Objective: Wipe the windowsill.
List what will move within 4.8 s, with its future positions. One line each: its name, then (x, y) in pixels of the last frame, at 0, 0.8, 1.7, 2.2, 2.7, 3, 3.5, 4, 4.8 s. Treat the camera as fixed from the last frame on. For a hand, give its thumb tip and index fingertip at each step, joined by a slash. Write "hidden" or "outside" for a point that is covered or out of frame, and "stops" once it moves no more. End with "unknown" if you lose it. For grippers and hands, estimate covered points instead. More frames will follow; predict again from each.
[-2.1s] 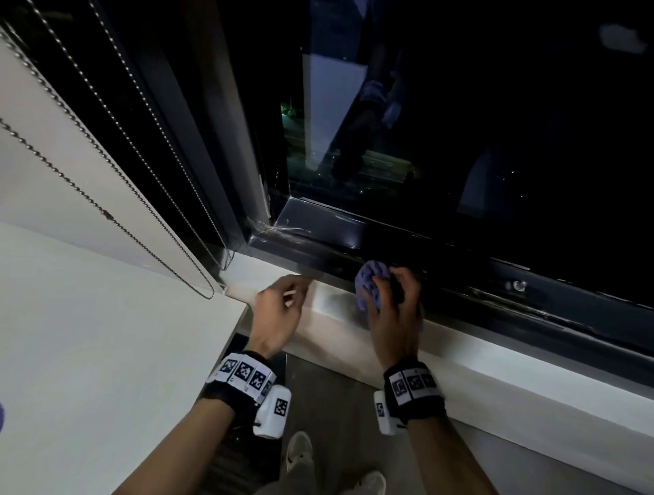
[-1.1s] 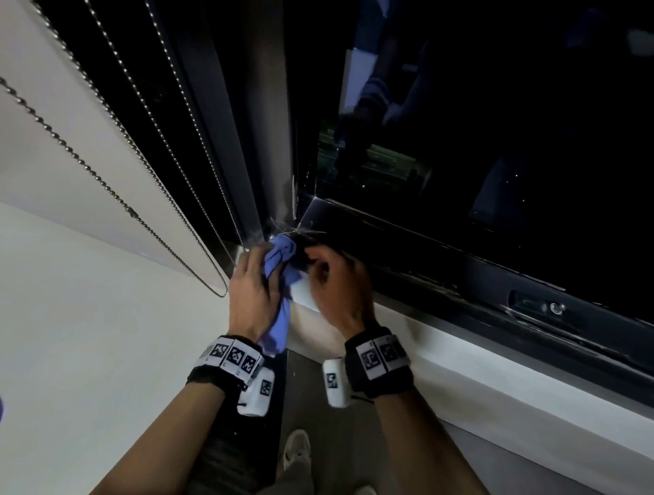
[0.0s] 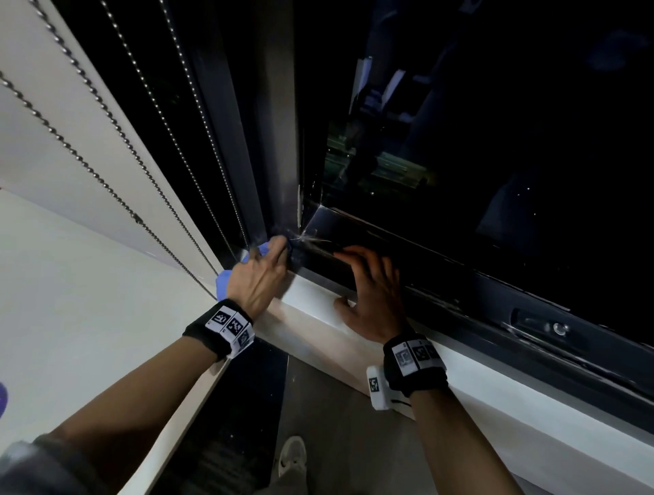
purple-blue rag: (241, 267) (272, 303) (284, 253) (280, 311) (297, 307) (307, 305) (314, 354) (327, 306) (328, 261)
left hand: (263, 274)/(272, 256) (273, 287)/(272, 266) (283, 269)/(277, 247) (281, 272)/(273, 266) (313, 287)/(316, 260) (303, 277)/(305, 257) (336, 316)/(343, 304) (307, 266)/(313, 272) (299, 233)/(294, 251)
right hand: (343, 304)/(340, 257) (341, 305)/(339, 257) (338, 304)/(338, 258) (333, 297)/(338, 257) (325, 295)/(336, 258) (337, 298)/(340, 256) (348, 295)/(342, 263) (331, 278)/(341, 260) (331, 217)/(323, 217)

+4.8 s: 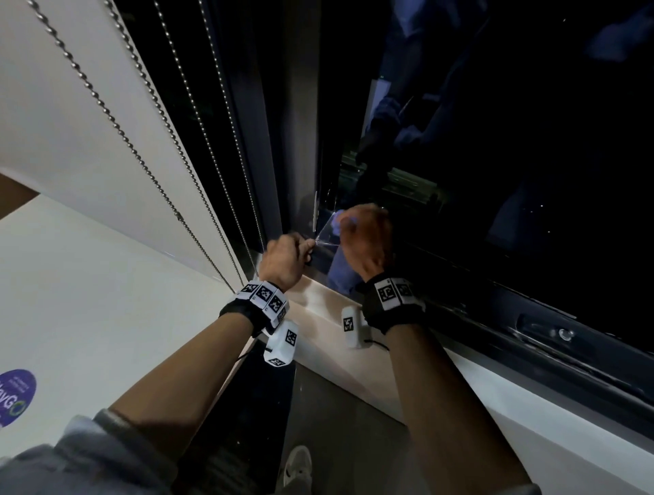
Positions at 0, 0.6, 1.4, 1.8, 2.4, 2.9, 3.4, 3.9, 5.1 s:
purple-blue rag: (340, 263) (340, 270) (303, 249) (314, 266) (404, 320) (283, 272) (368, 321) (389, 333) (545, 421)
left hand: (313, 238)/(307, 255) (313, 243)/(310, 253) (292, 246)/(297, 247) (288, 271)/(298, 260) (285, 332)/(296, 308) (245, 321)/(259, 312) (302, 318)/(311, 301) (343, 358)/(357, 319) (402, 393)/(420, 348)
right hand: (344, 222)/(336, 223) (332, 246)/(332, 252) (300, 267)/(301, 254) (322, 287)/(317, 262) (403, 344)/(411, 317) (271, 304)/(277, 271) (348, 344)/(360, 311) (358, 349)/(366, 313) (513, 431)/(517, 392)

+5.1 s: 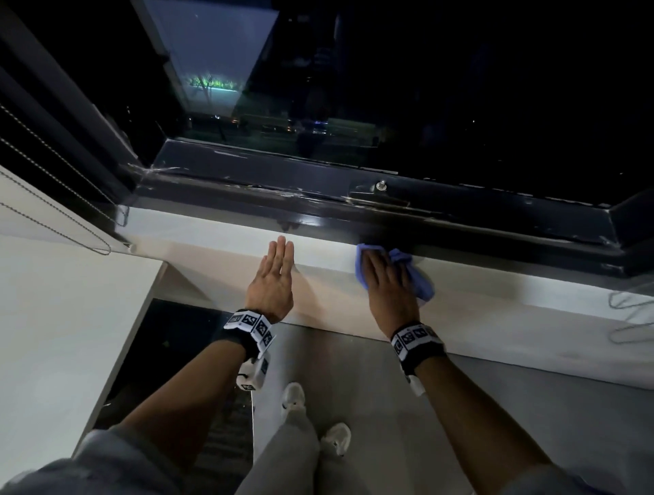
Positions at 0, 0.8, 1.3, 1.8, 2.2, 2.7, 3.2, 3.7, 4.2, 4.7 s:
purple-blue rag: (394, 267) (433, 275) (576, 309) (519, 296) (573, 300) (465, 284) (530, 301) (406, 277) (360, 276) (324, 264)
left hand: (281, 287)/(285, 243) (368, 288)/(376, 252) (389, 300)/(398, 263) (388, 301)/(396, 264) (381, 298)/(396, 263) (378, 300)/(397, 263) (357, 285)/(348, 255) (337, 293)/(346, 256) (281, 283)/(290, 248) (274, 288)/(285, 249)
right hand: (375, 285)/(370, 252) (406, 304)/(411, 265) (601, 309)/(599, 299) (493, 310)/(501, 289) (575, 308)/(579, 299) (446, 299)/(453, 270) (486, 299)/(516, 283) (361, 293)/(385, 256) (388, 290)/(371, 257) (322, 289)/(339, 253)

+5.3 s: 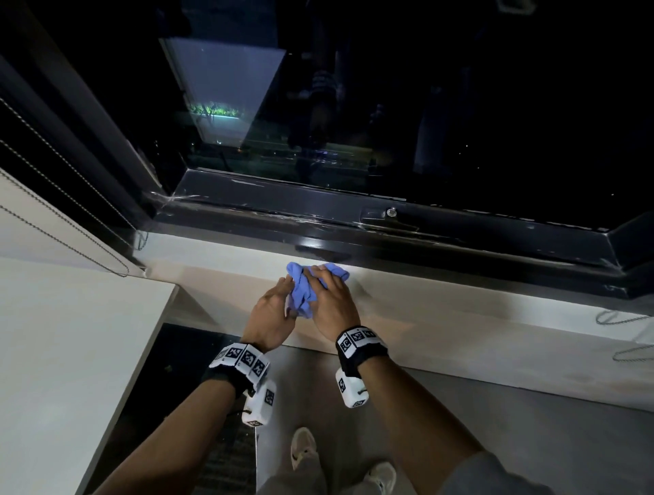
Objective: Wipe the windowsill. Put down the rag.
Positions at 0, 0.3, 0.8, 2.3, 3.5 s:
purple-blue rag: (307, 286) (311, 313) (338, 330) (92, 335) (62, 348)
left hand: (291, 309)/(295, 280) (287, 316)/(287, 297) (329, 303)/(319, 307) (67, 333)/(80, 344) (48, 353)/(48, 345)
right hand: (309, 305)/(310, 272) (321, 314)/(327, 308) (357, 317)/(358, 316) (102, 328)/(112, 328) (73, 347)/(75, 343)

